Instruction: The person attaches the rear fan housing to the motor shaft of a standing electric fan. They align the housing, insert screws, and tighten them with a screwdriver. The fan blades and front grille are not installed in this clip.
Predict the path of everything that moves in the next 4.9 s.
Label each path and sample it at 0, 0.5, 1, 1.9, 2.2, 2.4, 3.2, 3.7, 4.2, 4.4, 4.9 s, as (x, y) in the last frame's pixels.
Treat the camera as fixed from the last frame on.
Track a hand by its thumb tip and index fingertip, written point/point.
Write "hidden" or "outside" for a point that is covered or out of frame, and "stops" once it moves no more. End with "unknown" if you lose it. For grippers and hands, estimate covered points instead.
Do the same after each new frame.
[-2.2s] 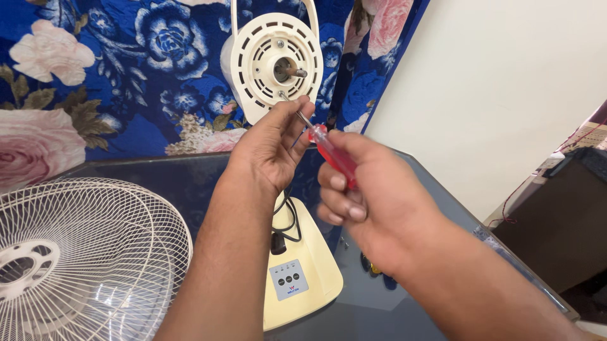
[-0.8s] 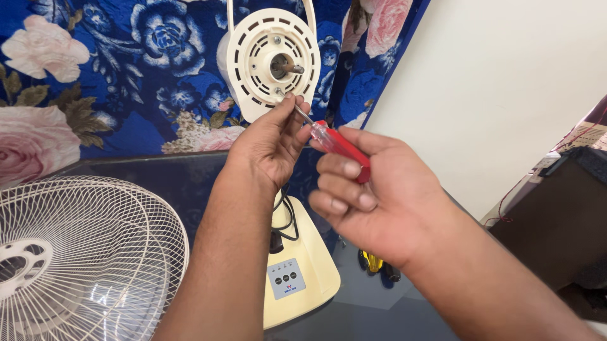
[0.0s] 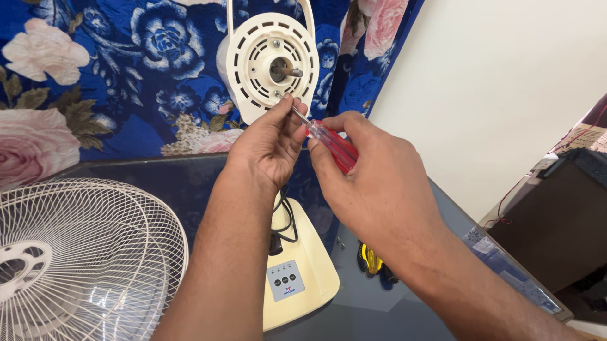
right hand: (316, 145)/(327, 135) (316, 129)/(329, 144) (340, 138)/(315, 144) (319, 134)/(324, 146) (345, 132)/(330, 151) (344, 137)/(317, 136) (323, 149)/(329, 130) (338, 128)/(330, 144) (345, 126)/(318, 137) (324, 140)/(332, 128) (318, 154)/(337, 139)

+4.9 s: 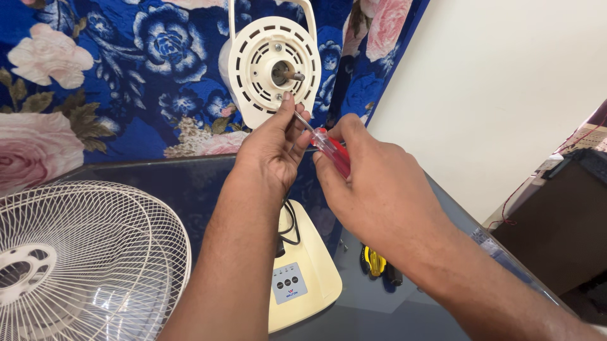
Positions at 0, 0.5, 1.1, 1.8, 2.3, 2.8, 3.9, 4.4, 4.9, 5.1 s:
left hand: (288, 94)/(292, 104) (286, 94)/(290, 103) (288, 94)/(290, 105) (286, 94)/(290, 101) (293, 93)/(295, 104) (292, 92)/(294, 104) (287, 97)/(289, 104) (285, 95)/(290, 104) (277, 102)/(290, 106) (278, 102)/(288, 105)
right hand: (319, 157)/(338, 142) (323, 140)/(326, 161) (325, 145)/(348, 131) (318, 139)/(327, 150) (343, 140)/(322, 145) (320, 163)/(339, 125) (355, 129)/(328, 153) (314, 156)/(327, 140) (310, 141)/(329, 134) (315, 138)/(333, 140)

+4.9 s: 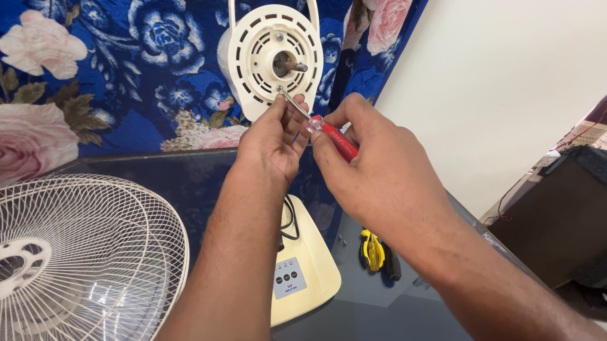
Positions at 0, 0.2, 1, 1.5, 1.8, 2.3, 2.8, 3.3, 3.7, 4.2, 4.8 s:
right hand: (314, 134)/(333, 127) (318, 132)/(337, 134) (348, 134)/(333, 144) (325, 145)/(327, 127) (324, 141)/(337, 125) (332, 118)/(330, 140) (348, 125)/(334, 134) (329, 128)/(332, 123) (322, 129)/(336, 126) (326, 123)/(337, 130) (346, 130)/(328, 139)

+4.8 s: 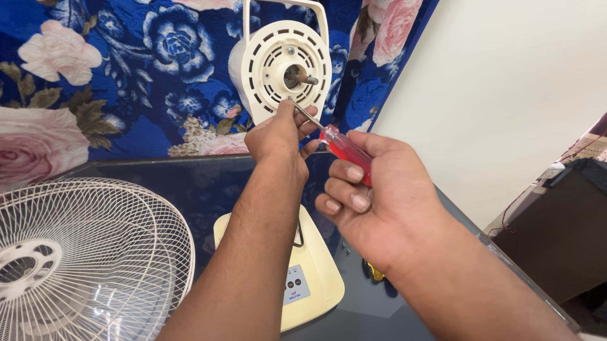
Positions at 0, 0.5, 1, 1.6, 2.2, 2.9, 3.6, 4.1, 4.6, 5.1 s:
red-handled screwdriver: (335, 140) (335, 136) (330, 135) (330, 127) (333, 138) (332, 130) (339, 139) (341, 136) (334, 131) (336, 129)
right hand: (354, 140)/(337, 148) (339, 137)/(343, 142) (327, 146)/(349, 133) (333, 122)/(342, 142) (340, 137)/(343, 145) (333, 138)/(346, 135) (362, 137)/(345, 141) (348, 138)/(342, 134) (327, 145)/(336, 122) (333, 130)/(329, 134)

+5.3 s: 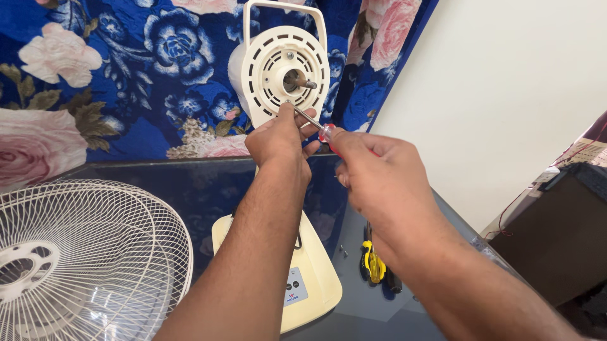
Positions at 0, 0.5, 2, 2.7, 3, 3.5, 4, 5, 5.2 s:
red-handled screwdriver: (331, 134) (339, 136) (331, 137) (337, 136) (338, 131) (334, 131) (345, 131) (334, 127) (333, 126)
right hand: (337, 134)/(327, 156) (356, 127)/(340, 141) (346, 132)/(337, 153) (340, 153)/(346, 142) (343, 150)/(348, 129) (329, 138)/(342, 149) (358, 120)/(339, 142) (335, 142)/(337, 118) (336, 134)/(338, 119)

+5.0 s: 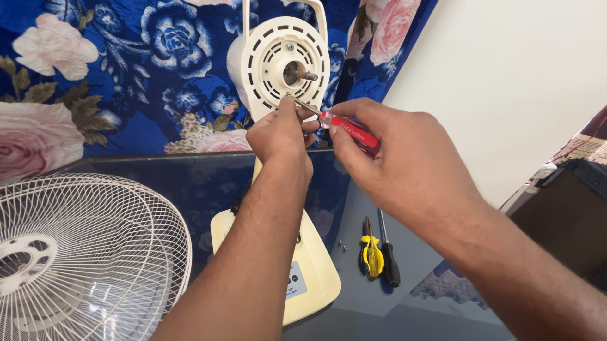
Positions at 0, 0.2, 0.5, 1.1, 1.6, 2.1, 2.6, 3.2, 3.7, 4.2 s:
red-handled screwdriver: (335, 122) (334, 121) (335, 122) (336, 133) (341, 131) (339, 119) (337, 125) (340, 140) (341, 126) (342, 126)
left hand: (290, 95)/(302, 109) (290, 96)/(304, 109) (292, 98)/(306, 111) (290, 100)/(305, 115) (291, 97)/(303, 110) (290, 99)/(305, 111) (292, 99)/(304, 113) (290, 99)/(305, 115) (293, 106)/(306, 118) (282, 27)/(255, 18)
right hand: (336, 137)/(338, 114) (337, 129)/(339, 115) (340, 123)/(340, 122) (354, 132)/(346, 143) (357, 127)/(353, 139) (339, 127)/(356, 125) (347, 119)/(350, 144) (355, 132)/(348, 143) (342, 140)/(357, 128) (333, 131)/(358, 133)

